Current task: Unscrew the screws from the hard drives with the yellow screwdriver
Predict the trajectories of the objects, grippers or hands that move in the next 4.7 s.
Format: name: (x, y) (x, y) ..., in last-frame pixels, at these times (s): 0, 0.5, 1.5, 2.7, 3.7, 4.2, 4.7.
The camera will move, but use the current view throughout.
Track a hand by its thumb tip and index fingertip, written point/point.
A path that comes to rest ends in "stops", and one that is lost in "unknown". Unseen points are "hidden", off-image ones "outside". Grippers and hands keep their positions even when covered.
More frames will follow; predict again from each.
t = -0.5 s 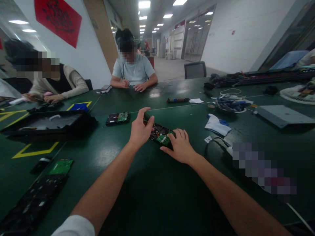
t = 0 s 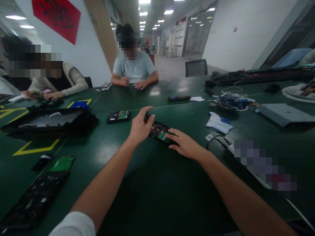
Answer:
yellow and green screwdriver: (148, 118) (148, 119) (153, 117) (155, 117) (156, 119) stops
left hand: (154, 116)/(154, 108) (153, 117)/(152, 107) (161, 119)/(156, 111) (163, 120)/(161, 111) (161, 122)/(164, 116) (162, 112)/(163, 113) (160, 112)/(160, 115)

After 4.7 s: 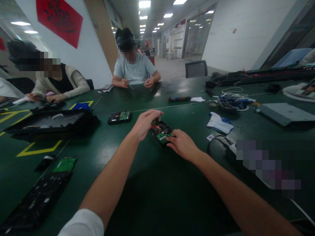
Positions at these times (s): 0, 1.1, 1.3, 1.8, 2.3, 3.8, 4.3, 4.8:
right hand: (167, 144)/(166, 140) (169, 137)/(170, 137) (170, 137)/(170, 138) (170, 137)/(170, 138) (170, 137)/(171, 138) (169, 137)/(171, 134) stops

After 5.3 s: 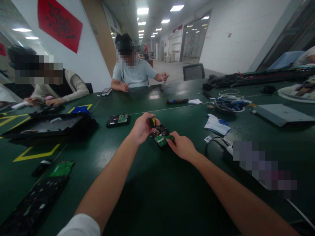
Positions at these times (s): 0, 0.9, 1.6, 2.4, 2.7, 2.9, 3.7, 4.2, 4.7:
right hand: (168, 139)/(170, 137) (168, 140)/(170, 137) (168, 139)/(170, 138) (168, 139)/(170, 138) (169, 139)/(171, 138) (168, 139)/(170, 138) (164, 148)/(163, 142) (167, 145)/(161, 143) (166, 145)/(161, 143)

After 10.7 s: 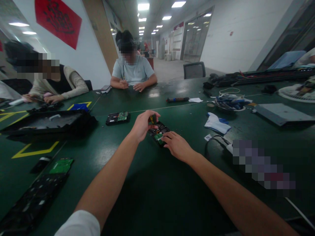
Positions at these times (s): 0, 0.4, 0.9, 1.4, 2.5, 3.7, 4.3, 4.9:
right hand: (164, 145)/(160, 141) (162, 145)/(159, 142) (164, 144)/(159, 140) (176, 136)/(171, 135) (172, 139)/(171, 139) (165, 143)/(162, 139) stops

